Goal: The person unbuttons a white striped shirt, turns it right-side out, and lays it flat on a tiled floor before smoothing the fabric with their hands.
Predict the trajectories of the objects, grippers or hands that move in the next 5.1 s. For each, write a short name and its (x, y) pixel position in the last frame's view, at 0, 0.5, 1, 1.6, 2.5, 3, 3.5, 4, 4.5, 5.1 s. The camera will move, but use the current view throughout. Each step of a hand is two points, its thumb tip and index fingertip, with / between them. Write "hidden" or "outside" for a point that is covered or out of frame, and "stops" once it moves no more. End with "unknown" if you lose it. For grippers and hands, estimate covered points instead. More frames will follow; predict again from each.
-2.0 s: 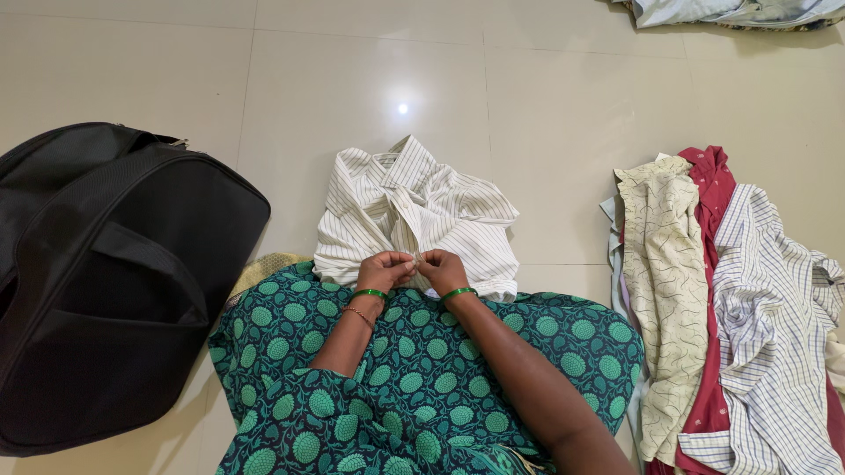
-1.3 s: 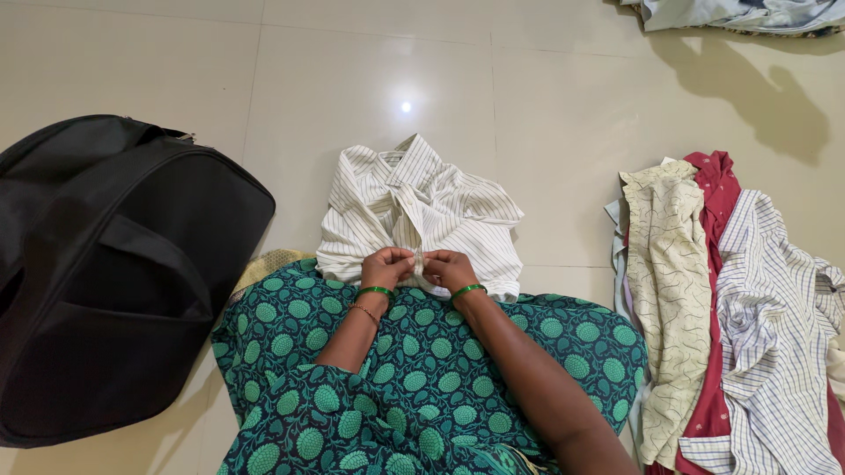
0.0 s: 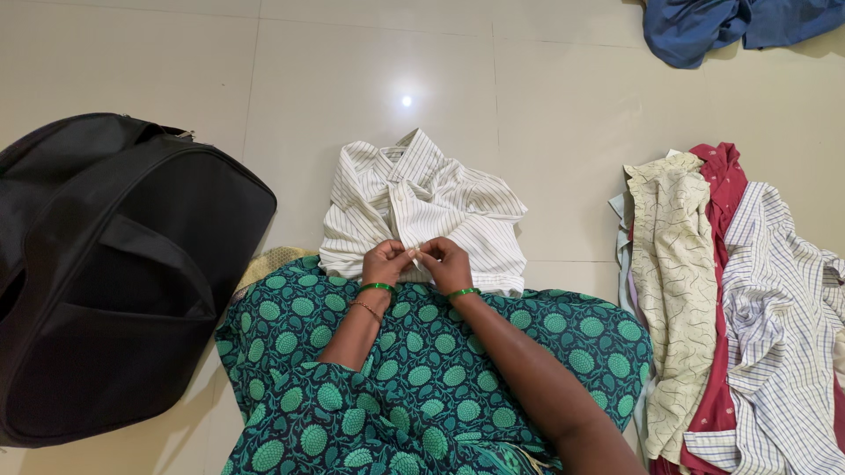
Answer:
left hand: (412, 250)/(408, 251) (417, 254)/(410, 248) (412, 251)/(405, 244) (394, 234)/(392, 230) (373, 243)/(374, 240) (377, 238)/(372, 237) (383, 245)/(380, 243) (376, 248)/(376, 244) (373, 243)/(373, 241) (368, 150)/(364, 149)
right hand: (419, 256)/(423, 253) (426, 251)/(425, 249) (417, 256)/(419, 250) (426, 246)/(427, 242) (432, 240)/(433, 237) (436, 239)/(435, 236) (433, 236)/(428, 235) (457, 275)/(446, 261) (456, 268)/(447, 257) (484, 208)/(479, 199)

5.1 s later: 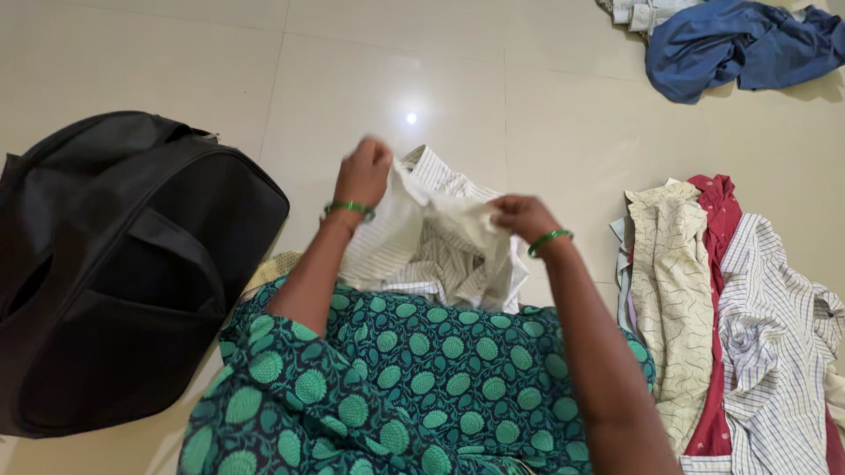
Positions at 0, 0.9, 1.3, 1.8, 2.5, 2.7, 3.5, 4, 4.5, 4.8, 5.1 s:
white pinstriped shirt: (433, 235) (428, 222) stops
left hand: (388, 154)/(384, 153) (421, 263)/(416, 261) (431, 266)/(430, 265) (431, 265)/(430, 265) (427, 265)/(423, 265) (427, 266)/(426, 266) (426, 264)/(427, 265) (425, 263)/(426, 265) (426, 263)/(425, 260) (411, 249)/(411, 241) (395, 236)/(395, 226)
right hand: (494, 215)/(489, 206) (446, 274)/(447, 276) (440, 270)/(448, 271) (439, 268)/(438, 268) (439, 267)/(437, 266) (435, 270)/(436, 267) (428, 272)/(434, 266) (431, 269)/(436, 267) (432, 261)/(434, 259) (444, 273)/(442, 264) (471, 270)/(475, 267)

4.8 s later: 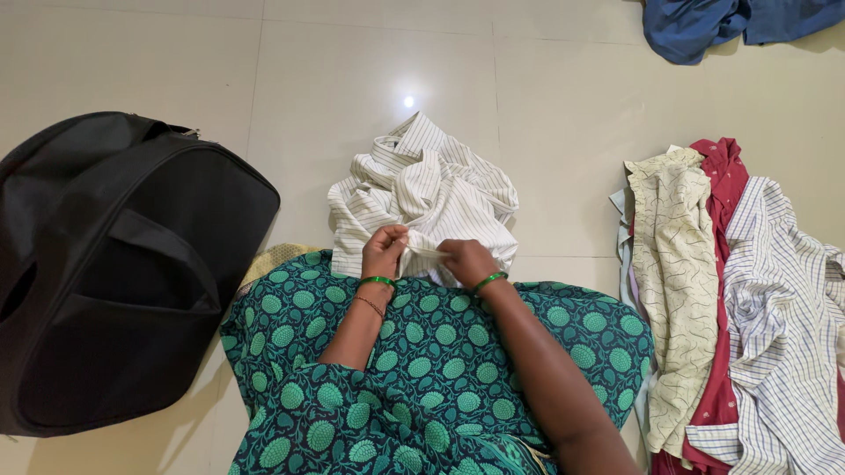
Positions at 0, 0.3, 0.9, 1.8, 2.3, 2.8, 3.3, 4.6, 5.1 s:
left hand: (407, 237)/(406, 229) (390, 225)/(389, 214) (385, 224)/(379, 209) (390, 244)/(387, 199) (377, 253)/(390, 197) (391, 265)/(394, 201) (393, 264)/(392, 200) (408, 249)/(407, 241) (417, 258)/(413, 248)
right hand: (442, 260)/(439, 252) (469, 256)/(473, 253) (427, 264)/(430, 240) (437, 251)/(438, 249) (438, 250)/(436, 247) (440, 251)/(436, 248) (438, 251)/(434, 247) (425, 244)/(431, 251) (429, 240)/(428, 245)

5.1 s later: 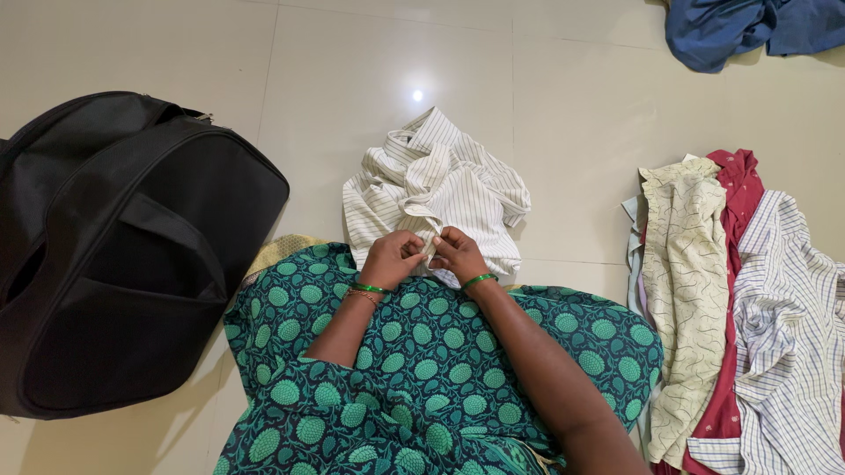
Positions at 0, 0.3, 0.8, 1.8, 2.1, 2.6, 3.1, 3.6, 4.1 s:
left hand: (424, 256)/(420, 246) (421, 256)/(421, 245) (418, 255)/(418, 249) (407, 244)/(411, 237) (414, 251)/(416, 244) (419, 255)/(419, 248) stops
right hand: (436, 239)/(435, 244) (438, 236)/(436, 241) (437, 242)/(436, 237) (438, 242)/(436, 243) (430, 257)/(430, 249) stops

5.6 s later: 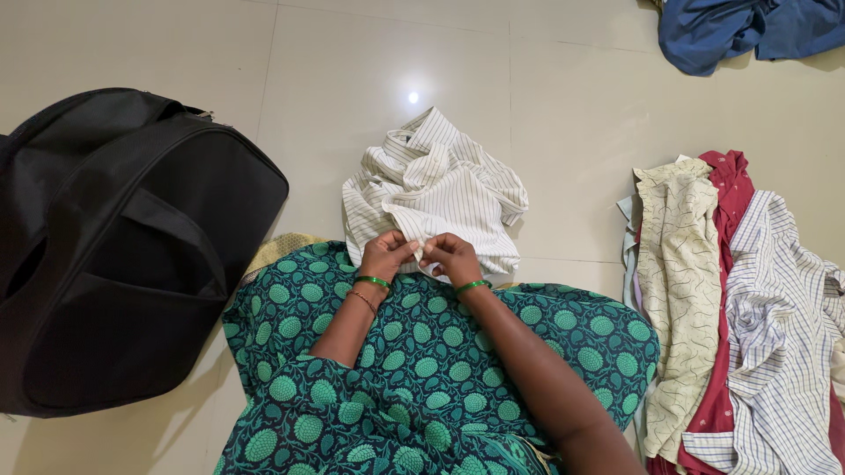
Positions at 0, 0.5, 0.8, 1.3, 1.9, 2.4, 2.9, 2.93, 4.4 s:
white pinstriped shirt: (432, 201) (432, 202) (430, 200) (431, 199) (436, 207) (432, 209) (432, 206) (434, 207) (460, 253)
left hand: (414, 244)/(411, 244) (417, 245)/(414, 238) (421, 249)/(416, 240) (420, 250)/(417, 238) (433, 277)/(430, 272) (431, 273)/(429, 271) (424, 246)/(422, 246) (425, 245)/(422, 246) (470, 260)/(464, 255)
right hand: (428, 246)/(429, 249) (429, 242)/(428, 249) (430, 243)/(426, 250) (428, 244)/(427, 251) (445, 205)/(447, 204) (414, 137)/(421, 119) (462, 153)/(465, 152) (465, 159)/(468, 156) (506, 262)/(500, 257)

